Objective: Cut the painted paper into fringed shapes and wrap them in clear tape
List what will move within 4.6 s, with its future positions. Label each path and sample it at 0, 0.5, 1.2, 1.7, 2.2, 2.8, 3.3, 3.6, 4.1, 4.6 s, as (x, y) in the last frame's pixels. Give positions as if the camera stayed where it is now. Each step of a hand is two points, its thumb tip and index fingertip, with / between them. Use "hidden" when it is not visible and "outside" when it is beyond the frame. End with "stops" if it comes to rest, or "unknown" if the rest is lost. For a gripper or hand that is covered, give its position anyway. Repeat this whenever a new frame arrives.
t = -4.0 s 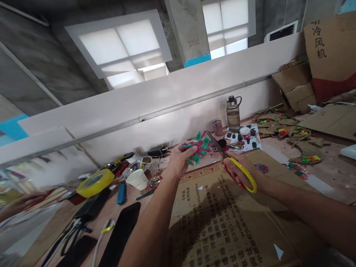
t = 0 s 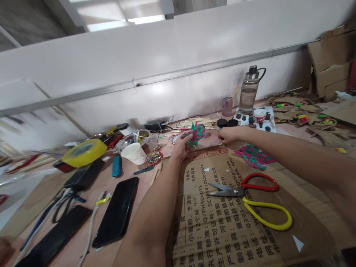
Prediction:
pink and green fringed paper flower: (195, 136) (196, 136) (196, 136) (196, 136) (199, 135) (219, 144) (229, 140) (227, 141) (227, 141) (225, 147)
left hand: (195, 135)/(191, 134) (195, 135)/(192, 133) (196, 135)/(192, 134) (195, 136)/(191, 134) (197, 137)/(193, 135) (223, 144)/(219, 140) (223, 139)/(218, 136) (221, 138)/(216, 135) (223, 138)/(216, 136) (224, 143)/(217, 140)
right hand: (225, 144)/(223, 144) (221, 145)/(218, 144) (225, 170)/(226, 170) (229, 170)/(227, 170) (255, 219)/(241, 212) (226, 144)/(226, 137) (235, 141)/(237, 137) (231, 146)/(234, 140) (231, 144)/(233, 140) (253, 122)/(258, 123)

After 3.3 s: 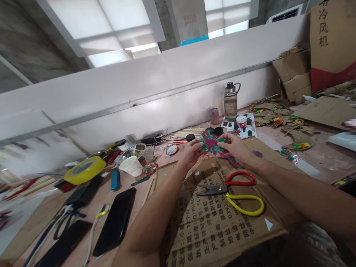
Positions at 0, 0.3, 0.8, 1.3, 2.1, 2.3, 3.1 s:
pink and green fringed paper flower: (211, 145) (210, 146) (210, 146) (211, 151) (209, 150) (209, 151) (203, 147)
scissors with red and yellow handles: (228, 191) (228, 191) (228, 191) (228, 191) (228, 191) (227, 189) (214, 159)
right hand: (216, 145)/(219, 141) (214, 150)/(217, 144) (213, 148)/(216, 144) (232, 127)/(236, 128) (239, 196)/(230, 184) (244, 202)/(230, 191) (223, 166)/(214, 157)

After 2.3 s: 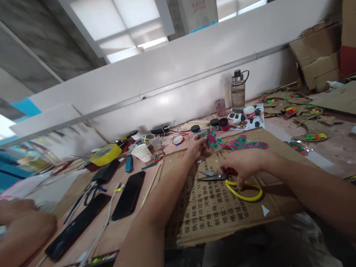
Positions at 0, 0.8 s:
scissors with red and yellow handles: (227, 177) (215, 148)
right hand: (242, 189)/(229, 178) (222, 154)/(214, 145)

